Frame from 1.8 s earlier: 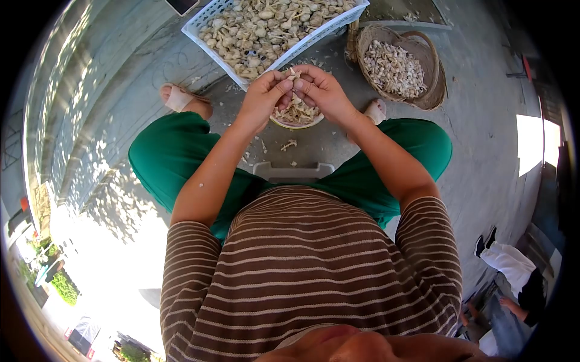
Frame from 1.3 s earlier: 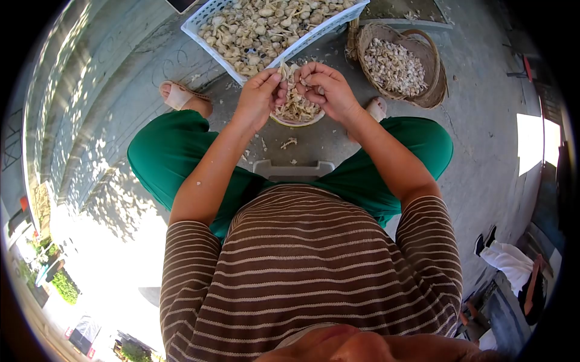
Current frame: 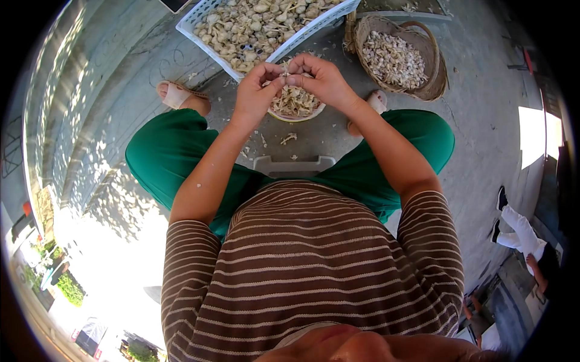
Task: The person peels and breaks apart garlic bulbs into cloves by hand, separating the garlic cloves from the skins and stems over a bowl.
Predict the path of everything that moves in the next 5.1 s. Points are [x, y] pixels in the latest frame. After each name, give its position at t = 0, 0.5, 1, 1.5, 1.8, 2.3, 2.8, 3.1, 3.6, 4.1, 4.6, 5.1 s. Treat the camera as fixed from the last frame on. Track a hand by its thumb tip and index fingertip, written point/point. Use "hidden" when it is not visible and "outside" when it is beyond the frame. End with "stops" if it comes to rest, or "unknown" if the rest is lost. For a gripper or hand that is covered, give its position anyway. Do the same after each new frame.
small garlic bulb piece: [285, 76] [287, 78] [304, 73] [290, 84] [294, 86] [384, 32] hidden hidden hidden hidden hidden hidden
whole garlic bulb with stem: hidden hidden hidden hidden hidden hidden [280, 17] [280, 19] [275, 56] [287, 75] [298, 82] [302, 78]
left hand: [283, 79]/[282, 72] [281, 76]/[284, 72] [277, 73]/[280, 69] [285, 79]/[288, 75] [289, 82]/[287, 78] [289, 75]/[293, 72] [282, 58]/[288, 57] [276, 58]/[283, 56] [267, 53]/[276, 52] [278, 65]/[289, 67] [279, 64]/[292, 78] [279, 64]/[286, 70]
right hand: [289, 80]/[291, 72] [291, 77]/[288, 75] [306, 62]/[300, 63] [293, 89]/[282, 77] [294, 90]/[294, 84] [379, 31]/[382, 25] [279, 16]/[278, 15] [279, 12]/[280, 10] [277, 48]/[277, 42] [285, 69]/[289, 67] [301, 70]/[295, 70] [302, 64]/[296, 68]

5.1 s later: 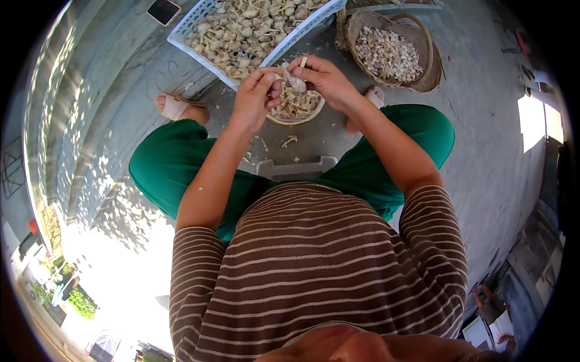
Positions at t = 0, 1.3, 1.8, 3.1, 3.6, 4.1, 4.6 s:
whole garlic bulb with stem: [296, 82] [292, 79] [291, 85] [283, 79] stops
left hand: [272, 71]/[279, 76] [282, 79]/[287, 81] [287, 83]/[295, 91] [271, 73]/[279, 74] [276, 77]/[276, 81] [277, 78]/[277, 82] [284, 84]/[278, 85]
right hand: [295, 69]/[289, 73] [298, 68]/[291, 69] [297, 70]/[290, 69] [293, 72]/[290, 78] [283, 85]/[281, 78] [289, 74]/[284, 77] [288, 77]/[288, 81]

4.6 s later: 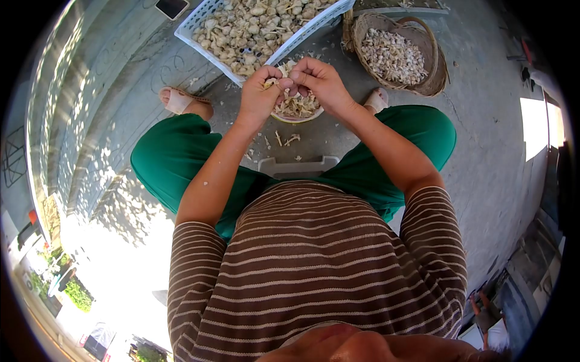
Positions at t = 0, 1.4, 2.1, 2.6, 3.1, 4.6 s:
left hand: [289, 80]/[282, 81] [286, 83]/[293, 79] [301, 91]/[296, 81] [290, 81]/[292, 79] [288, 80]/[285, 66] [272, 70]/[276, 72]
right hand: [293, 74]/[293, 77] [296, 74]/[293, 67] [281, 86]/[282, 84] [296, 68]/[295, 72] [291, 71]/[291, 74] [294, 74]/[287, 68]

